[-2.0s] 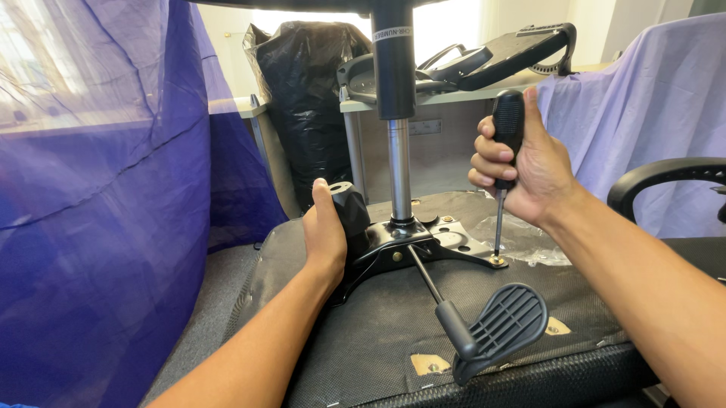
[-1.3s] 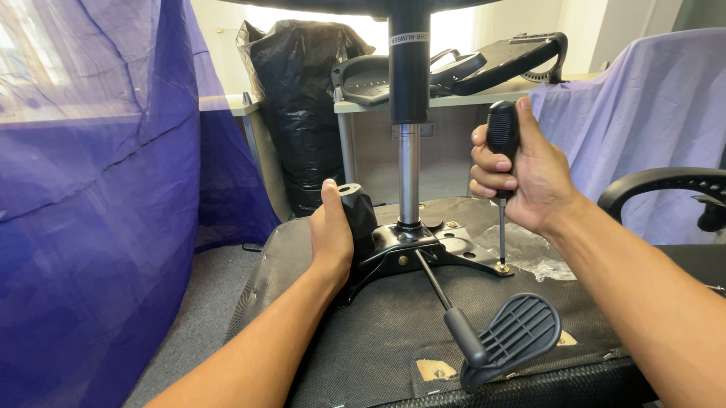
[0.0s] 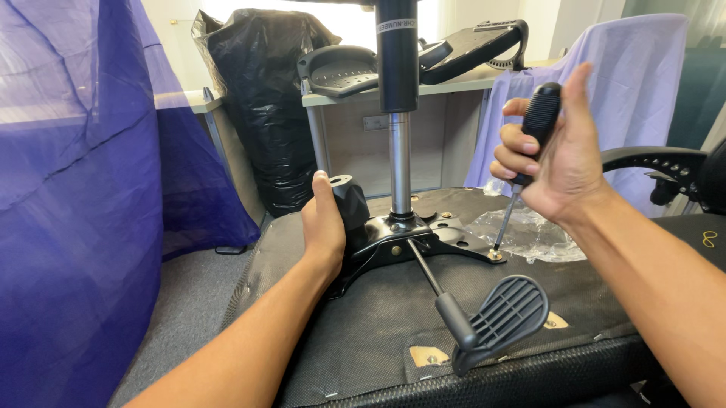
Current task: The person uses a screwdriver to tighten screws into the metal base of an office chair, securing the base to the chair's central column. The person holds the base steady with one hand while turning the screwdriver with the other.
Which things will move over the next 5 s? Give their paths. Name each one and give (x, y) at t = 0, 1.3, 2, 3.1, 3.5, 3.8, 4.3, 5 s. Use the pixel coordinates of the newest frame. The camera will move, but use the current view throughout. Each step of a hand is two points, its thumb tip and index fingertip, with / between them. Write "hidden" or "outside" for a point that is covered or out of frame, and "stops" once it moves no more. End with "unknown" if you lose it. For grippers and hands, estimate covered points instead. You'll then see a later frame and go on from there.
black-handled screwdriver: (525, 168) (492, 168) (521, 163) (503, 162) stops
left hand: (318, 173)/(351, 201) (318, 174)/(349, 201) (318, 174)/(351, 194) (318, 174)/(350, 193) (318, 174)/(348, 193) (317, 174)/(348, 196) (315, 176)/(348, 194) (300, 172)/(343, 196)
right hand: (581, 73)/(520, 119) (507, 82)/(480, 120) (563, 62)/(507, 109) (539, 69)/(494, 109) (548, 55)/(501, 116) (532, 69)/(485, 107) (525, 71)/(494, 103) (539, 69)/(492, 107)

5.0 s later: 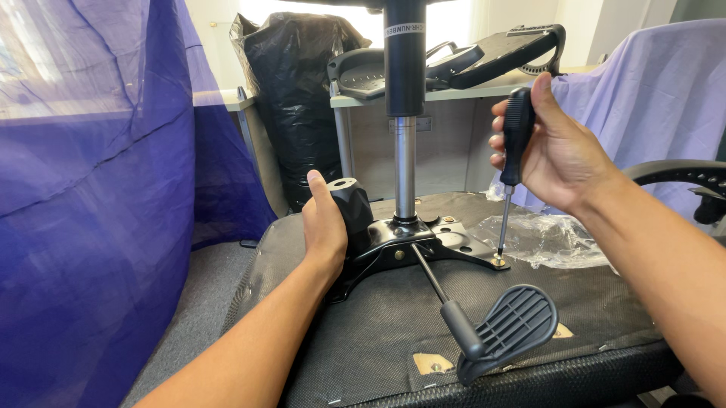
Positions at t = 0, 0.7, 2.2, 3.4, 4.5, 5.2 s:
black-handled screwdriver: (512, 170) (520, 169) (517, 173) (517, 170) (527, 178) (549, 235)
left hand: (311, 172)/(353, 197) (318, 204)/(323, 221) (338, 236)/(322, 232) (338, 230)/(334, 229) (333, 234)/(330, 231) (334, 236)/(327, 234)
right hand: (551, 77)/(503, 114) (571, 75)/(514, 115) (555, 78)/(513, 117) (554, 73)/(501, 111) (564, 80)/(509, 121) (504, 264)/(522, 257)

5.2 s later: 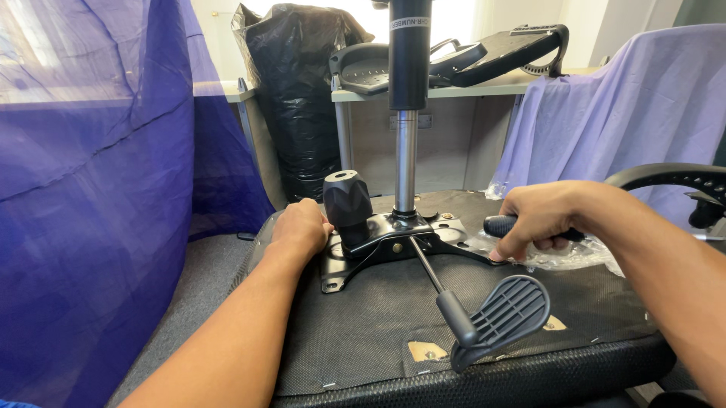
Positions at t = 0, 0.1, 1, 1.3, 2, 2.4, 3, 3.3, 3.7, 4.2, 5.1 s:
black-handled screwdriver: (544, 231) (545, 231) (536, 223) (532, 224) (519, 228) (518, 233) (479, 199) (478, 200) (476, 200) stops
brass screw with washer: (496, 256) (496, 256) (483, 245) (483, 243) (470, 245) (465, 243) (422, 167) (419, 172) (412, 171) (407, 169) (407, 173)
left hand: (331, 228)/(325, 227) (331, 228)/(325, 228) (330, 227)/(326, 227) (331, 227)/(327, 226) (331, 227)/(327, 228) (330, 229)/(328, 231) (415, 172)/(412, 157) (415, 171)/(419, 158) (406, 166)/(402, 142) (407, 168)/(404, 145) (403, 163)/(409, 149)
right hand: (499, 260)/(517, 253) (505, 261)/(513, 256) (479, 237)/(491, 236) (475, 239)/(487, 236) (465, 248)/(475, 245) (470, 247)/(470, 248) (424, 170)/(425, 174) (423, 167)/(423, 170) (419, 173)/(422, 169) (414, 168)/(417, 165) (414, 170)/(425, 177)

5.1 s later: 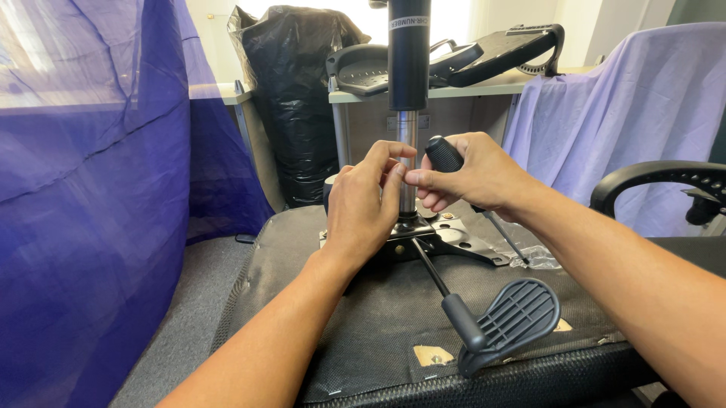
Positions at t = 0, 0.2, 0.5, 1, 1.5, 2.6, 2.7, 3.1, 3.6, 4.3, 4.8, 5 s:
black-handled screwdriver: (472, 198) (474, 197) (473, 200) (510, 197) (584, 227) (721, 276) (674, 234) (525, 182) (477, 171) (538, 220) (553, 223) (562, 235)
brass screw with washer: (406, 176) (409, 177) (420, 200) hidden hidden hidden hidden hidden hidden hidden hidden hidden
left hand: (402, 165)/(408, 151) (399, 167)/(402, 155) (340, 150)/(324, 154) (349, 160)/(353, 178) (363, 162)/(369, 177) (354, 161)/(362, 180) (354, 161)/(362, 180) (332, 156)/(364, 179) (311, 157)/(336, 186) (341, 166)/(341, 197) (334, 167)/(346, 194) (333, 164)/(345, 191)
right hand: (413, 172)/(424, 178) (417, 179)/(422, 181) (425, 203)/(435, 201) (480, 203)/(497, 202) (555, 241)/(576, 233) (685, 287)/(710, 294) (643, 247)/(666, 251) (466, 157)/(487, 169) (452, 117)/(462, 129) (500, 227)/(537, 218) (519, 235)/(551, 232) (528, 245)/(565, 245)

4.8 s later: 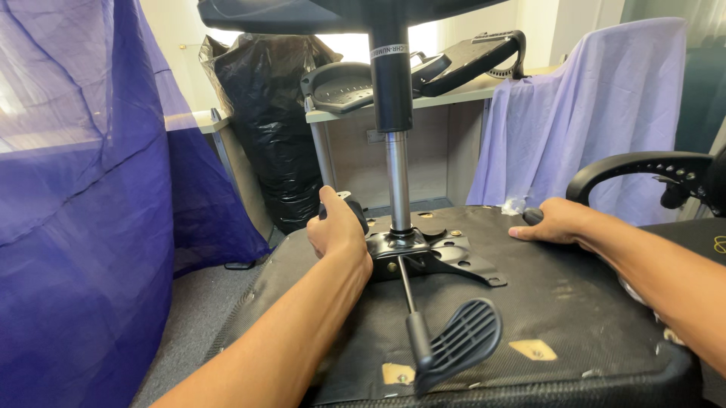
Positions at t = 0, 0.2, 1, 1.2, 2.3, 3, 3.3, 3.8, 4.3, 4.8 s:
black-handled screwdriver: (544, 221) (555, 233) (535, 208) (520, 221) (653, 273) (522, 207) (511, 198) (500, 207) stops
black office chair seat with base: (402, 255) (400, 255) (400, 256) (403, 258) (400, 265) (397, 264) (379, 264) stops
brass screw with washer: (456, 232) (456, 232) (456, 232) (456, 232) (456, 232) (456, 232) (456, 232) (480, 301) stops
left hand: (325, 187)/(339, 212) (324, 184)/(338, 209) (328, 185)/(344, 208) (334, 189)/(348, 213) (368, 176)/(368, 199) (357, 178)/(370, 194) (357, 181)/(369, 195) (360, 180)/(370, 192) (351, 170)/(346, 176) (458, 204)/(460, 208)
right hand: (514, 236)/(544, 230) (523, 246)/(559, 242) (481, 209)/(515, 211) (471, 227)/(499, 232) (558, 282)/(599, 281) (470, 122)/(501, 155) (490, 96)/(509, 141) (478, 111)/(488, 151) (529, 102)/(464, 137) (534, 114)/(480, 152)

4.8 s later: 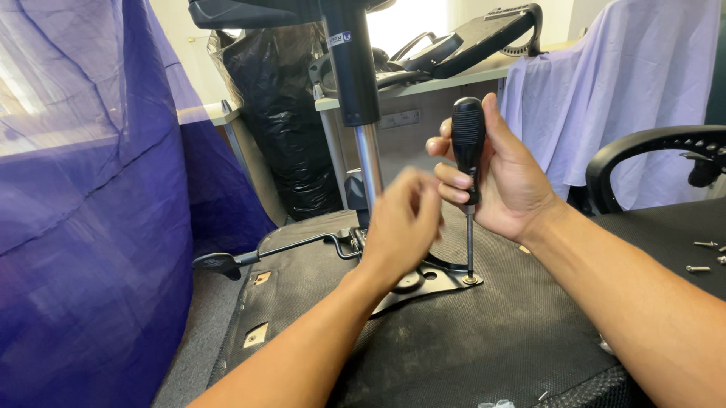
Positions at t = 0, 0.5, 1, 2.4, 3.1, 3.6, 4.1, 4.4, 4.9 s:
black-handled screwdriver: (468, 189) (460, 189) (464, 190) (459, 188) (453, 188) (459, 190) (471, 189) (464, 191) (464, 191)
brass screw with washer: (470, 280) (472, 280) (471, 281) (483, 271) (480, 274) (474, 280) (468, 284) (458, 285) (467, 283)
left hand: (434, 187)/(438, 191) (466, 232)/(471, 238) (470, 248)/(477, 248) (468, 254)/(477, 256) (473, 252)/(470, 254) (476, 253)/(472, 263) (470, 272)/(476, 268) (469, 275)/(467, 273) (473, 273)/(474, 264)
right hand: (498, 97)/(451, 136) (477, 116)/(439, 140) (474, 121)/(426, 145) (467, 130)/(417, 158) (468, 132)/(429, 165) (491, 123)/(441, 160) (463, 146)/(439, 171) (496, 119)/(447, 153) (480, 127)/(441, 159)

